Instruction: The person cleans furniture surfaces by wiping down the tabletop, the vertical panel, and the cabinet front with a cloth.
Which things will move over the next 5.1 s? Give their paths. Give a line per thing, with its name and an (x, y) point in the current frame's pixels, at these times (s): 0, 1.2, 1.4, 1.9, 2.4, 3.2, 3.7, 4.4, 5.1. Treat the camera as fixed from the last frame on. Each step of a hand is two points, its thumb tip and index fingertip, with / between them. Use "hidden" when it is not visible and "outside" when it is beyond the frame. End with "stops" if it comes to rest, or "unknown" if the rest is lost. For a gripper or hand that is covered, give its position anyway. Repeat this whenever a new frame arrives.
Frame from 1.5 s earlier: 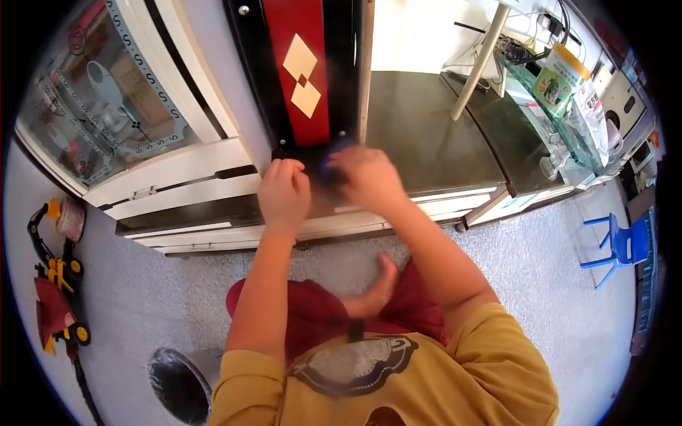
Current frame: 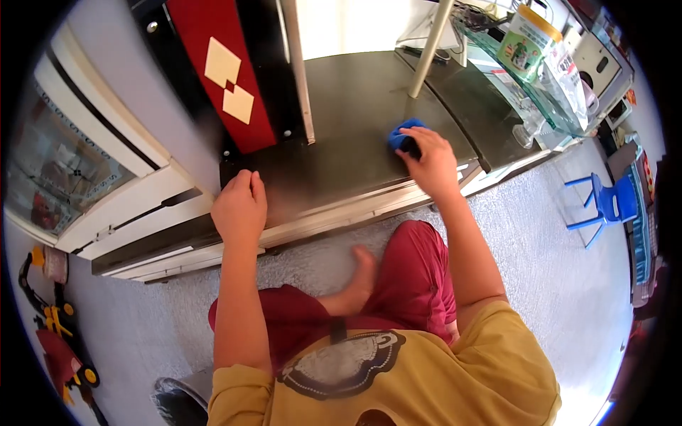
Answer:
blue cleaning cloth: (406, 138) (391, 141) (436, 130) (373, 142) (343, 97) (337, 134) (314, 77) (354, 115) (364, 68)
left hand: (256, 175)/(250, 186) (286, 159)/(280, 166) stops
right hand: (400, 152)/(405, 131) (388, 158)/(385, 137) (427, 141)/(431, 124) (362, 162)/(355, 142) (328, 107)/(328, 101) (345, 151)/(325, 139) (308, 90)/(300, 84) (346, 139)/(335, 127) (349, 76)/(349, 70)

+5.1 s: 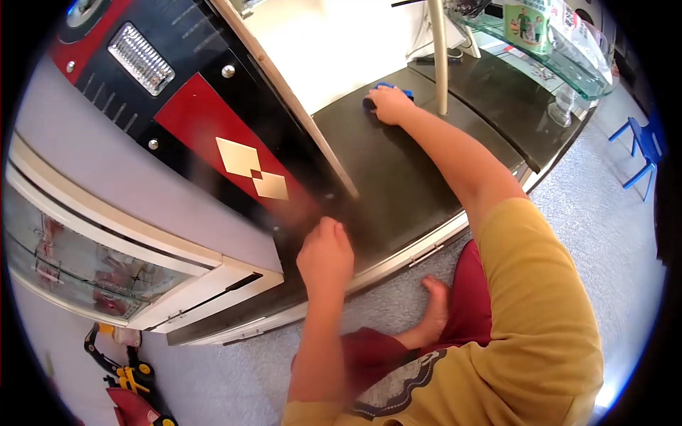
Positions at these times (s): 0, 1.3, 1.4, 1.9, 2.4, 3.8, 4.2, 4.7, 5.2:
blue cleaning cloth: (385, 96) (462, 115) (462, 113) (410, 199) (270, 178) (109, 89) (218, 134) (110, 1) (255, 138)
left hand: (338, 226)/(333, 230) (336, 227)/(333, 232) (336, 226)/(333, 232) (335, 224)/(330, 231) (309, 237)/(308, 239) stops
right hand: (373, 109)/(370, 102) (454, 125)/(449, 114) (453, 122)/(448, 111) (417, 226)/(392, 208) (307, 188)/(253, 156) (126, 125)/(93, 129) (236, 166)/(187, 154) unknown

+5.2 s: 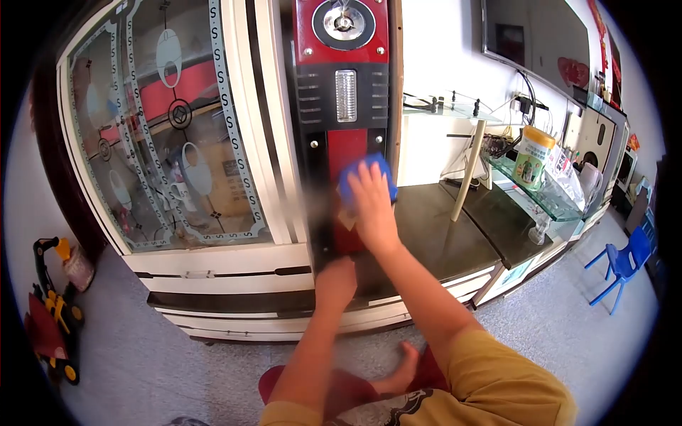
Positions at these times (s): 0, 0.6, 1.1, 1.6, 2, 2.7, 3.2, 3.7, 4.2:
blue cleaning cloth: (367, 181) (349, 194) (359, 261) (291, 288) (276, 284) (310, 282) (229, 293) (245, 295) (263, 294)
left hand: (351, 265)/(347, 269) (347, 265)/(346, 268) (356, 286)/(345, 277) (310, 300)/(288, 278) (276, 286)/(268, 277) (328, 291)/(322, 277) (236, 298)/(233, 291) (253, 300)/(248, 294) (271, 299)/(264, 291)
right hand: (362, 203)/(351, 176) (343, 221)/(327, 204) (374, 267)/(355, 257) (357, 264)/(350, 252) (356, 272)/(349, 269) stops

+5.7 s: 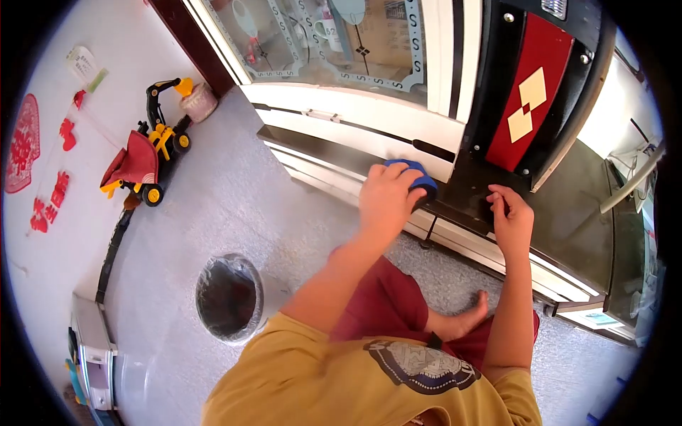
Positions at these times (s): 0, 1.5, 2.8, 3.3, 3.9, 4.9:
blue cleaning cloth: (411, 181) (451, 196) (340, 150) (501, 212) (524, 203) (561, 231)
left hand: (421, 190)/(415, 172) (459, 211)/(458, 198) (344, 154)/(338, 144) (502, 217)/(503, 204) (486, 172)/(498, 171) (496, 193)/(500, 194)
right hand: (496, 195)/(493, 187) (496, 195)/(493, 187) (495, 192)/(492, 185) (532, 225)/(534, 211) (493, 212)/(505, 202) (548, 233)/(556, 234)

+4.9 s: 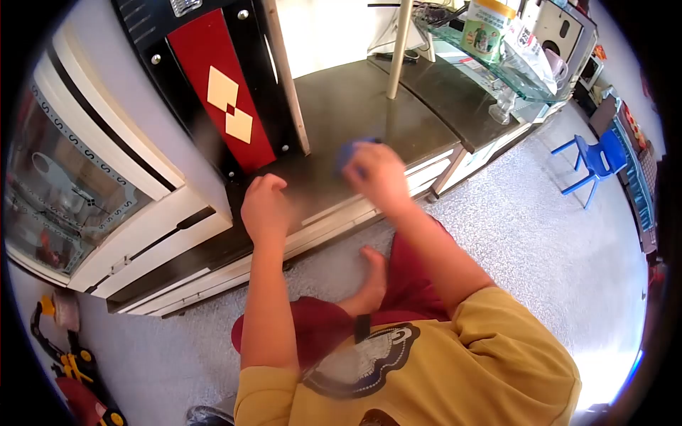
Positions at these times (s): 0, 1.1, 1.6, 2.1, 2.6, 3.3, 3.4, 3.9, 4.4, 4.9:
blue cleaning cloth: (357, 155) (434, 117) (308, 166) (378, 137) (415, 122) (325, 151) (322, 139) (313, 110) (360, 163) (274, 193)
left hand: (276, 190)/(279, 187) (271, 191)/(274, 187) (269, 190)/(273, 187) (266, 192)/(271, 188) (271, 190)/(274, 186) (271, 194)/(275, 189) (272, 194)/(275, 189) (272, 192)/(276, 188) (268, 189)/(273, 185) (241, 194)/(251, 190)
right hand: (347, 169)/(355, 162) (433, 120)/(433, 113) (297, 200)/(300, 186) (372, 147)/(376, 141) (411, 126)/(415, 121) (324, 161)/(324, 154) (323, 146)/(322, 140) (306, 119)/(306, 111) (358, 177)/(354, 167) (278, 221)/(275, 208)

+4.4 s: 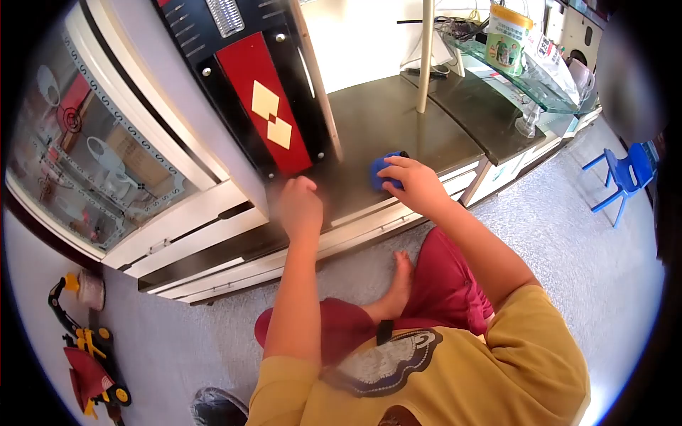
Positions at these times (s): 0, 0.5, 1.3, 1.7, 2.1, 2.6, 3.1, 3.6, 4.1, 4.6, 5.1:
blue cleaning cloth: (388, 171) (308, 194) (386, 179) (282, 219) (289, 220) (214, 252) (170, 269) (311, 231) (288, 197) (279, 199) (283, 211)
left hand: (304, 191)/(308, 188) (279, 194)/(288, 191) (329, 223)/(336, 214) (274, 242)/(267, 227) (301, 220)/(273, 213) (214, 262)/(199, 250) (169, 275)/(160, 266) (321, 248)/(298, 227) (247, 252)/(251, 241) (252, 233)/(254, 225) (253, 233)/(255, 227)
right hand: (385, 184)/(382, 175) (310, 220)/(308, 208) (383, 189)/(382, 180) (279, 241)/(266, 213) (306, 220)/(291, 200) (320, 181)/(311, 180) (317, 188)/(308, 188) (314, 233)/(306, 204) (286, 212)/(285, 186) (285, 213)/(278, 195) (282, 220)/(279, 209)

